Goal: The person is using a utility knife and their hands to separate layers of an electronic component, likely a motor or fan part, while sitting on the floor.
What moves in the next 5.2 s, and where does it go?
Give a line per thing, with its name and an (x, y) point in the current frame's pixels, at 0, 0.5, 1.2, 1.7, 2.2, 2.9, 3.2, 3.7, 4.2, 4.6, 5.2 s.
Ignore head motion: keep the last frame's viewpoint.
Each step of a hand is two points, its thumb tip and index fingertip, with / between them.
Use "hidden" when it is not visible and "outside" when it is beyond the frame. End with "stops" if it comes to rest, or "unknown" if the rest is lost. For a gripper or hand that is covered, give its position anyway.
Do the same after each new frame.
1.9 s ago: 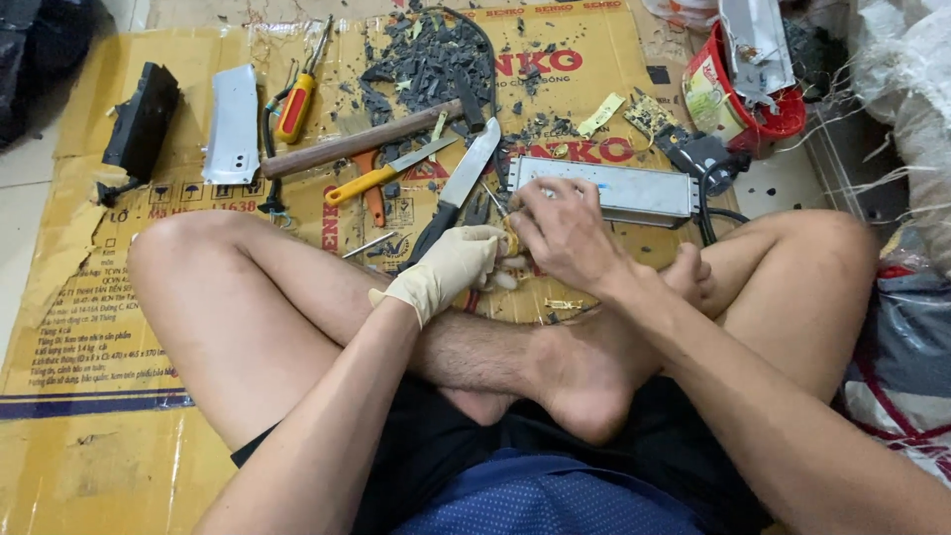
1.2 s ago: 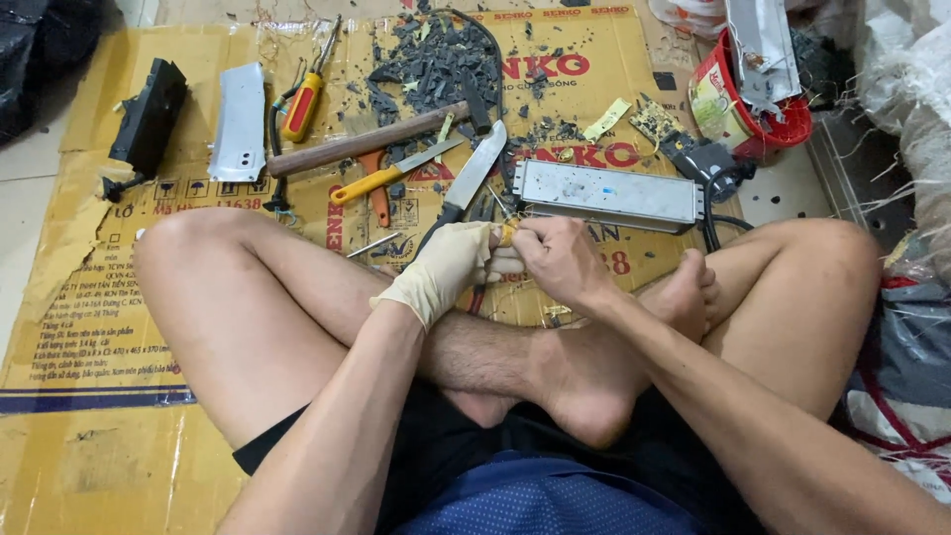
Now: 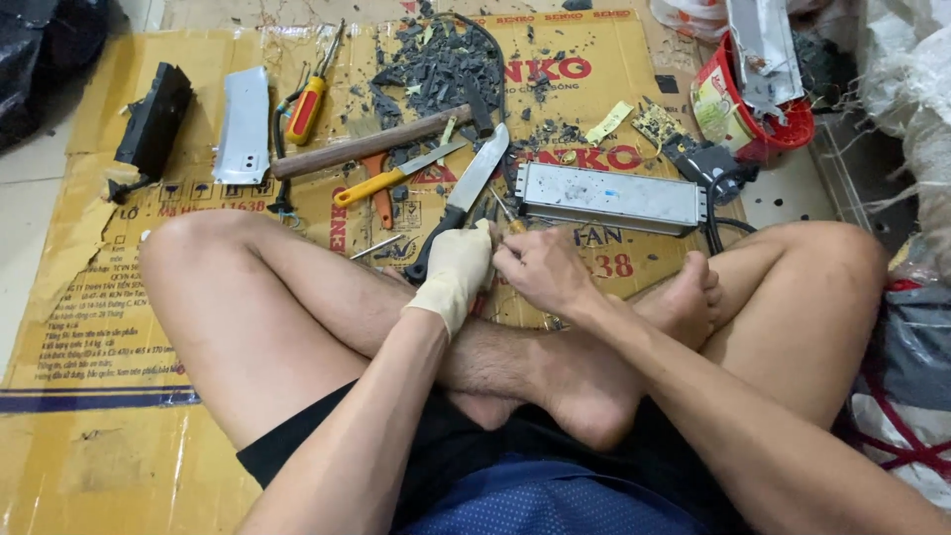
small yellow-taped coil bobbin: (484, 227) (456, 220) (475, 226) (494, 236) (497, 236) (501, 235) (505, 248) (497, 236) (508, 240) (494, 234) (500, 239)
thin copper wire: hidden hidden hidden hidden hidden hidden (619, 240) (611, 241) (583, 227) (628, 244) (617, 240)
left hand: (487, 230)/(497, 245) (454, 207)/(475, 238) (476, 228)/(482, 256) (499, 232)/(491, 241) (469, 268)/(463, 268) (508, 236)/(503, 243) (505, 255)/(508, 242) (491, 221)/(510, 219) (495, 224)/(501, 222) (473, 223)/(485, 223) (493, 234)/(500, 231)
right hand: (503, 250)/(517, 282) (520, 240)/(525, 274) (507, 235)/(519, 220) (509, 236)/(501, 260) (640, 165)/(646, 170) (558, 204)/(559, 206) (517, 241)/(514, 243) (549, 217)/(543, 219) (605, 186)/(603, 194) (691, 151)/(704, 153) (524, 219)/(515, 244)

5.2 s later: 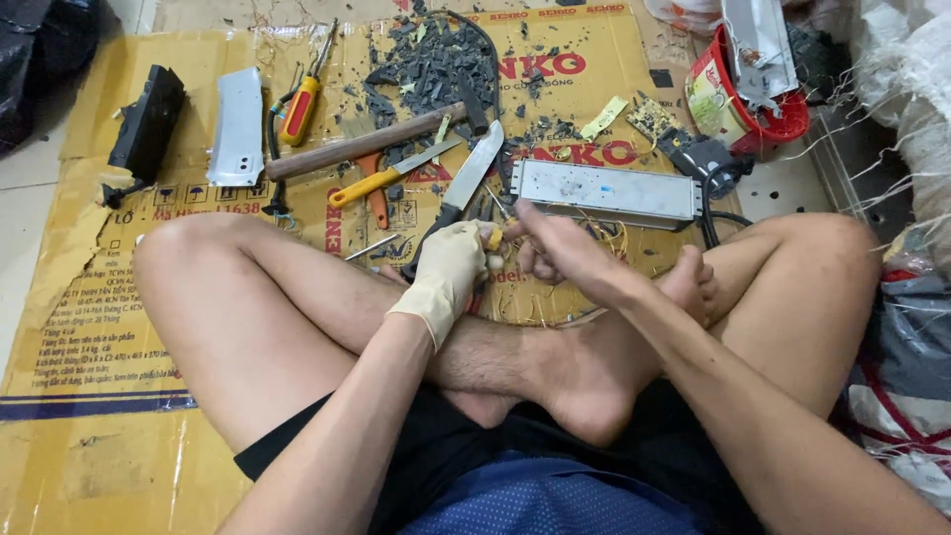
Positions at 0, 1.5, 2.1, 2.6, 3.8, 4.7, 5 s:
small yellow-taped coil bobbin: (493, 236) (455, 224) (499, 232) (450, 219) (484, 218) (513, 254) (519, 262)
thin copper wire: (609, 235) (604, 245) (610, 235) (601, 246) (575, 245) (603, 237) (603, 237)
left hand: (486, 231)/(493, 228) (453, 217)/(443, 218) (495, 227)/(488, 236) (440, 211)/(446, 217) (468, 221)/(480, 215) (500, 246)/(513, 240) (502, 255)/(517, 248)
right hand: (516, 215)/(507, 241) (645, 151)/(650, 172) (517, 236)/(524, 255) (602, 151)/(617, 182) (580, 196)/(564, 227) (520, 257)/(526, 263) (519, 271)/(527, 277)

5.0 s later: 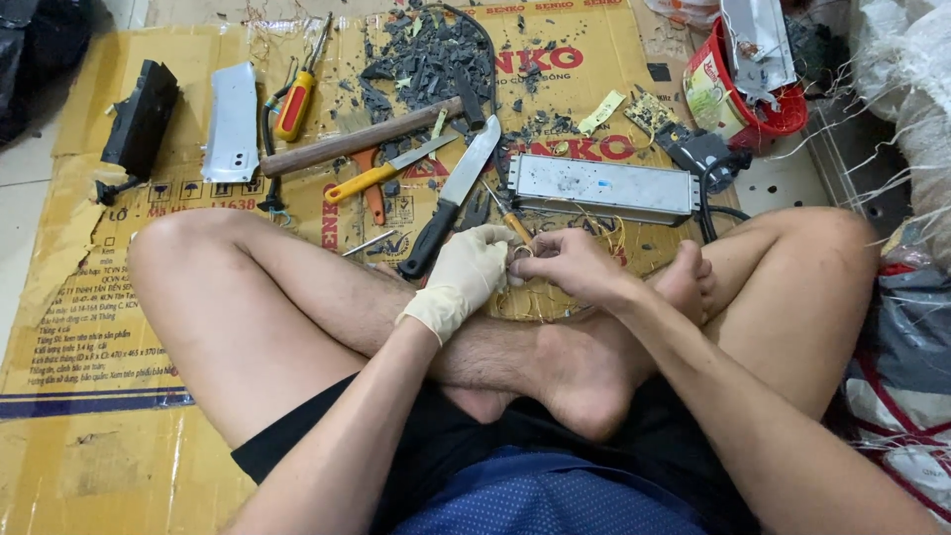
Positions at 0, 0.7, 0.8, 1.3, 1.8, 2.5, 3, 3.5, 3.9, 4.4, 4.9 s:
small yellow-taped coil bobbin: (517, 257) (519, 243) (518, 243) (518, 245) (514, 253) (514, 236) (507, 229) (515, 246) (460, 220) (493, 217) (492, 229)
left hand: (500, 250)/(515, 244) (516, 251)/(518, 242) (516, 249)/(517, 247) (514, 257)/(511, 271) (512, 259)/(512, 263) (509, 244)/(520, 243) (500, 232)/(515, 239) (505, 246)/(520, 235) (466, 222)/(472, 231) (503, 213)/(505, 207) (484, 238)/(486, 226)
right hand: (517, 266)/(525, 273) (528, 246)/(524, 260) (525, 249)/(523, 262) (525, 246)/(524, 252) (517, 263)/(534, 269) (527, 237)/(519, 230) (528, 224)/(520, 223) (520, 243)/(525, 250) (567, 218)/(563, 220) (551, 218)/(548, 222) (578, 205)/(568, 215)

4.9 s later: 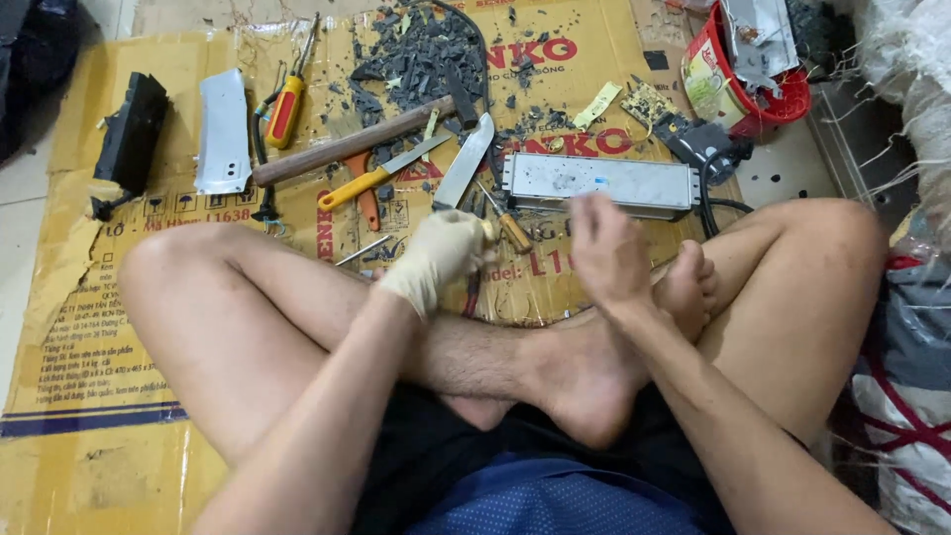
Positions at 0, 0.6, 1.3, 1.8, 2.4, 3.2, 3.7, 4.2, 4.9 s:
thin copper wire: (553, 238) (572, 217) (587, 163) (582, 179) (610, 149) (749, 128) (739, 57) stops
silver power supply box with cables: (599, 183) (599, 183) (599, 183) (599, 183) (599, 183) (599, 183) (599, 183) (599, 183) (638, 168)
large black-handled knife: (447, 193) (447, 193) (447, 193) (447, 193) (447, 193) (447, 193) (447, 193) (447, 193) (379, 181)
yellow utility knife: (379, 174) (379, 174) (379, 174) (379, 174) (379, 174) (379, 174) (379, 174) (379, 174) (352, 169)
small wooden-handled screwdriver: (507, 221) (507, 221) (507, 221) (507, 221) (507, 221) (507, 221) (507, 221) (507, 221) (435, 222)
red and black pliers: (473, 282) (473, 282) (473, 282) (473, 282) (473, 282) (473, 282) (473, 282) (473, 282) (412, 259)
left hand: (479, 240)/(481, 227) (533, 139)/(550, 150) (578, 111)/(575, 173) (563, 86)/(568, 122) (625, 168)/(594, 169) (502, 229)/(498, 225) (475, 238)/(475, 237) (522, 272)/(535, 241) (393, 211)/(384, 208)
right hand: (573, 205)/(564, 215) (592, 135)/(577, 183) (561, 171)/(557, 154) (592, 181)/(563, 195) (631, 125)/(587, 134) (767, 115)/(768, 108) (844, 46)/(797, 49) (578, 192)/(579, 143) (622, 190)/(636, 141)

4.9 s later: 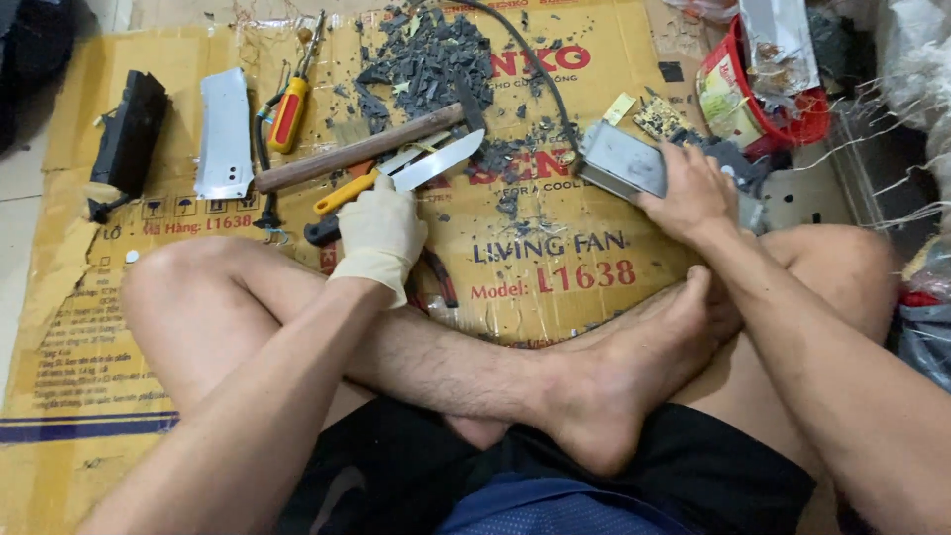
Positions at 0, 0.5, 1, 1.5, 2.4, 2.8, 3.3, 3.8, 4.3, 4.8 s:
silver power supply box with cables: (664, 177) (674, 178) (665, 181) (676, 166) (681, 167) (673, 161) (668, 167) (675, 169) (677, 168) (682, 173)
large black-handled knife: (395, 184) (410, 200) stops
yellow utility knife: (371, 178) (377, 148) stops
orange-handled paintbrush: (358, 169) (358, 169) (357, 144) (369, 136) (532, 173) (658, 260) (561, 164) (491, 151) (488, 233) (433, 144)
small wooden-handled screwdriver: (447, 220) (407, 223) (412, 230) stops
red and black pliers: (431, 270) (444, 256) stops
left hand: (407, 212)/(398, 208) (390, 190)/(368, 200) (358, 193)/(336, 190) (363, 161)/(351, 173) (512, 183)/(496, 188) (626, 262)/(621, 260) (535, 166)/(532, 173) (472, 184)/(474, 189) (454, 220)/(461, 218) (402, 166)/(405, 158)
right hand: (644, 197)/(661, 146) (647, 198)/(671, 148) (642, 201)/(665, 153) (651, 181)/(682, 147) (659, 180)/(685, 155) (664, 170)/(687, 155) (665, 173)/(683, 161) (658, 191)/(687, 168) (665, 199)/(687, 168) (665, 198)/(688, 160)

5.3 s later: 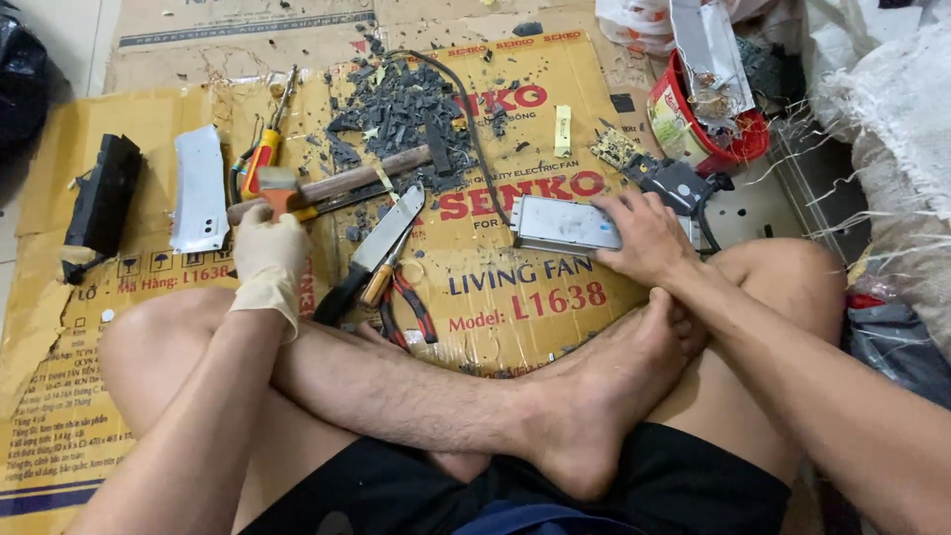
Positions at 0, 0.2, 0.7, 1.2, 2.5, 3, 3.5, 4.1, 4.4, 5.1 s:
orange-handled paintbrush: (276, 199) (311, 194) stops
small wooden-handled screwdriver: (383, 275) (383, 275) (382, 259) (337, 219) hidden hidden hidden (487, 268) (485, 278) hidden
circuit board in black potting: (658, 172) (658, 172) (636, 168) (628, 112) (507, 273) (504, 263) (483, 270) (484, 274) (483, 277) (504, 272)
left hand: (287, 219)/(280, 211) (313, 231)/(307, 221) (366, 265)/(358, 268) (347, 214)/(338, 219) (485, 293)/(477, 292) (510, 280)/(507, 289) (502, 293)/(504, 287) (480, 277)/(488, 272) (480, 276)/(488, 280) (489, 286)/(482, 286)
right hand: (597, 251)/(597, 200) (596, 241)/(608, 196) (653, 194)/(675, 167) (608, 142)/(642, 97) (501, 290)/(511, 259) (512, 284)/(514, 262) (508, 283)/(515, 259) (500, 270)/(501, 252) (504, 236)/(509, 244) (512, 285)/(518, 250)

